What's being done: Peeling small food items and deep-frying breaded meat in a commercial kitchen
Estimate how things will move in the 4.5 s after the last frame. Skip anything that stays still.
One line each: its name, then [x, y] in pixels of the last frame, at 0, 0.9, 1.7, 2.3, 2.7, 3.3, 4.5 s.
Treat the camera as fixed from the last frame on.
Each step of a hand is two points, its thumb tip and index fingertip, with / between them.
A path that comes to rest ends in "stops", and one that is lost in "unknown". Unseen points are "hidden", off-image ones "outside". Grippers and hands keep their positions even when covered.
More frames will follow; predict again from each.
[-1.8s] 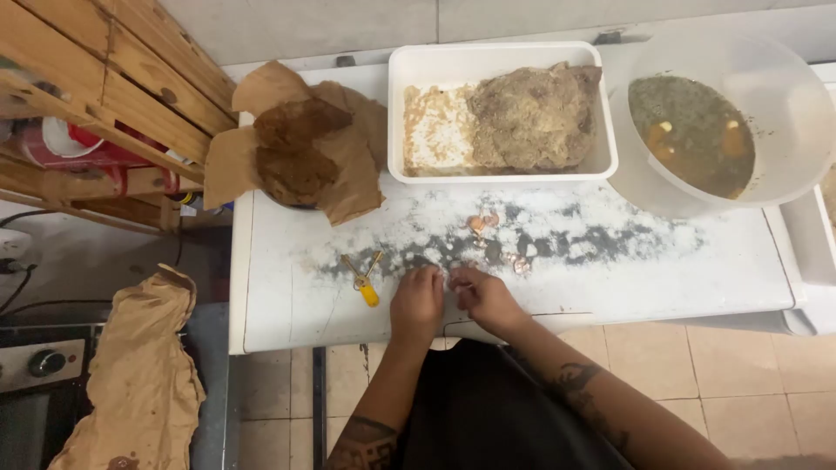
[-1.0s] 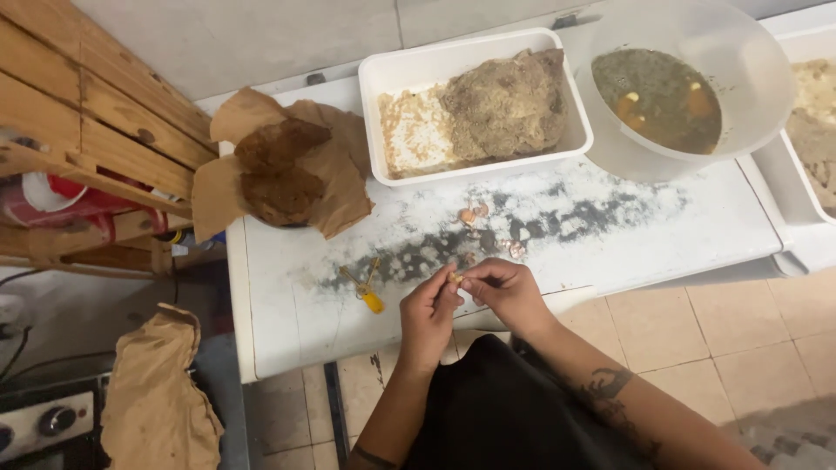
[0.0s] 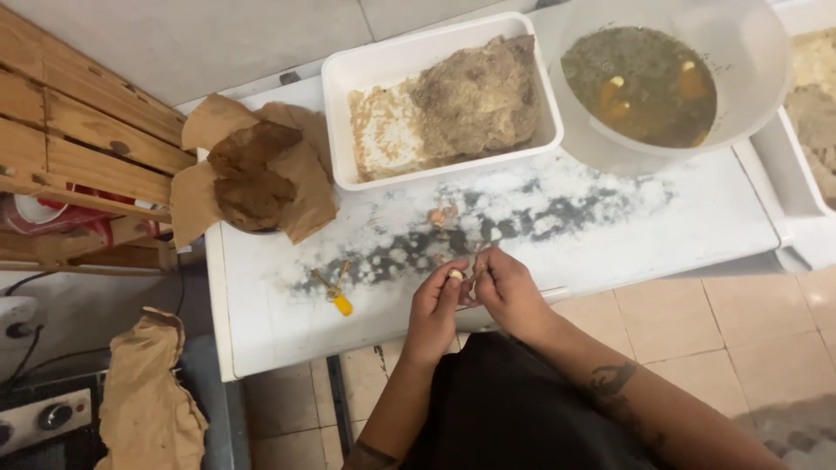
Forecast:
pale garlic clove: [456, 275] [515, 253] [536, 245] [532, 242] [530, 257] [530, 259] [521, 275]
left hand: [453, 277]/[464, 261] [510, 255]/[514, 244] [531, 246]/[537, 234] [521, 247]/[525, 236] [521, 259]/[524, 253] [517, 258]/[522, 248] [510, 273]/[512, 260]
right hand: [482, 271]/[476, 274] [524, 248]/[513, 248] [548, 236]/[534, 240] [545, 230]/[534, 233] [541, 242]/[537, 244] [545, 255]/[541, 253] [537, 269]/[537, 271]

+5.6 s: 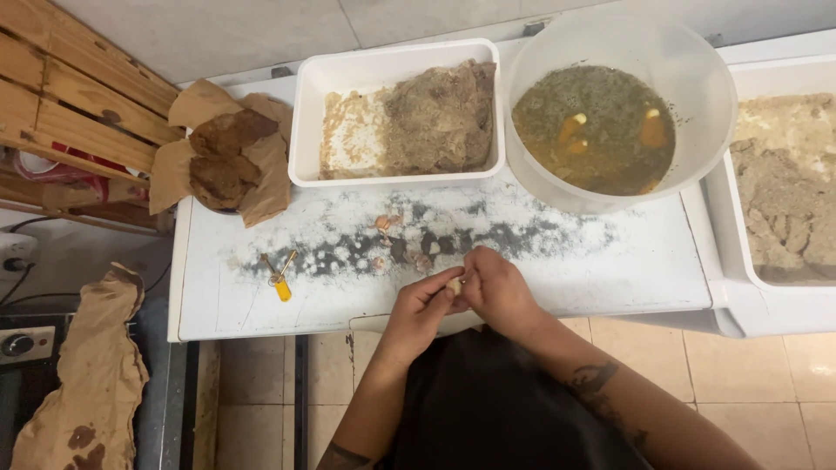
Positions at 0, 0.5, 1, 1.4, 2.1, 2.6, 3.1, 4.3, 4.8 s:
pale garlic clove: [455, 285] [449, 272] [452, 275] [447, 273] [449, 273] [445, 275] [437, 280] [614, 124] [600, 118]
pink-skinned garlic clove: [383, 222] [383, 222] [383, 222] [383, 222] [383, 222] [383, 222] [383, 222] [386, 221] [396, 239]
orange-skinned garlic clove: [381, 225] [381, 225] [381, 225] [381, 225] [381, 225] [381, 225] [381, 225] [384, 223] [393, 240]
left hand: [453, 288]/[462, 267] [447, 276]/[448, 264] [454, 278]/[453, 268] [440, 273]/[442, 272] [447, 280]/[443, 275] [445, 281]/[441, 276] [427, 275]/[433, 278] [379, 238]/[379, 223] [402, 236]/[398, 237]
right hand: [471, 272]/[469, 271] [464, 278]/[458, 264] [461, 271]/[458, 271] [451, 277]/[445, 267] [455, 269]/[445, 264] [452, 269]/[444, 266] [453, 276]/[444, 276] [587, 133]/[642, 86] [448, 266]/[438, 248]

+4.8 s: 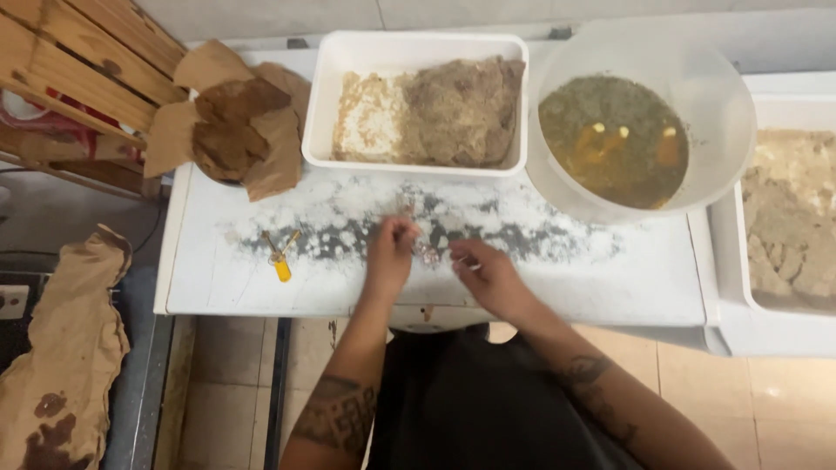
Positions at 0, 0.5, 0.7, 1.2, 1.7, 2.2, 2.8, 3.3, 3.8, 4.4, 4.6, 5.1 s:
pink-skinned garlic clove: [408, 231] [389, 251] [381, 260] [344, 262] hidden hidden [376, 274] [352, 242] hidden hidden hidden hidden
orange-skinned garlic clove: [405, 232] hidden hidden hidden hidden hidden [383, 227] stops
left hand: [414, 229]/[409, 229] [410, 256]/[414, 248] [382, 250]/[391, 248] [338, 254]/[348, 253] [341, 265]/[355, 260] [333, 242]/[343, 244] [351, 252]/[351, 233] [322, 257]/[326, 247] [294, 260]/[300, 251] [321, 244]/[326, 235] [318, 233]/[323, 225] [354, 248]/[351, 227]
right hand: [459, 263]/[452, 245] [415, 264]/[411, 250] [387, 261]/[385, 249] [365, 263]/[354, 263] [355, 268]/[346, 268] [395, 248]/[387, 256] [381, 279]/[379, 269] [365, 263]/[362, 239] [360, 250]/[359, 246] [336, 248]/[331, 227] [333, 241]/[332, 219] [349, 244]/[342, 227]

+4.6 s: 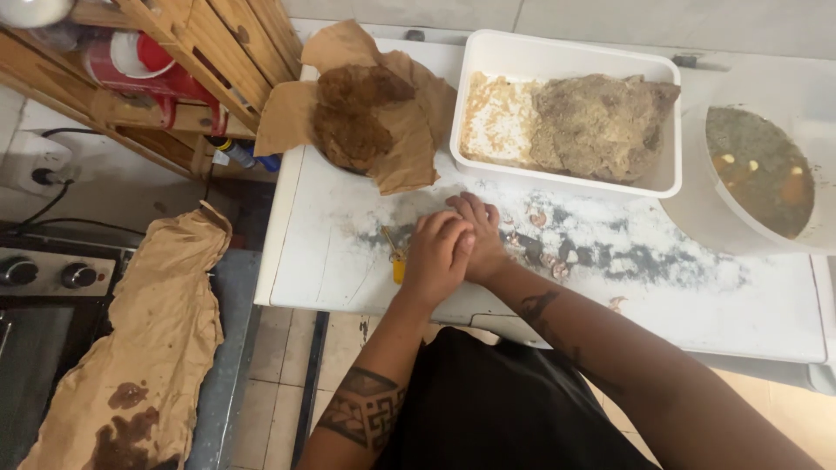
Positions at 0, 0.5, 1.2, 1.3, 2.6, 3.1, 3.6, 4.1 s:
left hand: [473, 237]/[471, 228] [505, 256]/[495, 233] [494, 260]/[489, 237] [494, 257]/[487, 235] [486, 278]/[484, 273] [497, 273]/[491, 274] [500, 274]/[501, 268] [505, 277]/[505, 271]
right hand: [444, 244]/[443, 221] [446, 248]/[439, 230] [441, 233]/[433, 226] [443, 232]/[433, 227] [506, 289]/[503, 266] [494, 278]/[496, 266] [498, 278]/[498, 276] [505, 277]/[500, 279]

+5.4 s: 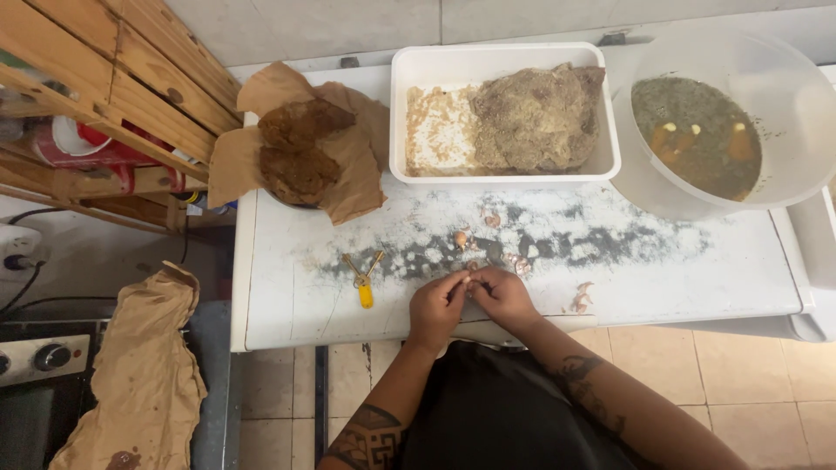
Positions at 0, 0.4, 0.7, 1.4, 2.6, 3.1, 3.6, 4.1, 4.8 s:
left hand: [463, 283]/[468, 268] [465, 286]/[466, 279] [464, 286]/[469, 277] [464, 287]/[464, 271] [463, 285]/[462, 281] stops
right hand: [471, 284]/[466, 280] [471, 286]/[472, 283] [472, 288]/[472, 287] [467, 293]/[472, 289] [466, 278]/[466, 281] [462, 284]/[465, 293] [468, 281]/[465, 297] stops

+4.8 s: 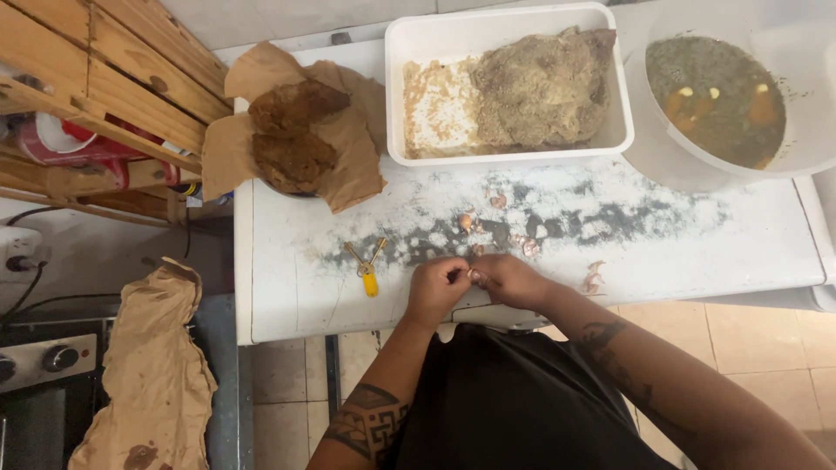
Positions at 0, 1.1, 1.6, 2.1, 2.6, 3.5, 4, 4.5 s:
right hand: [471, 276]/[479, 284] [472, 267]/[469, 276] [472, 266]/[471, 266] [482, 261]/[471, 263] [477, 265]/[467, 263] [476, 263]/[482, 262] [476, 264]/[480, 265] [477, 269]/[479, 270]

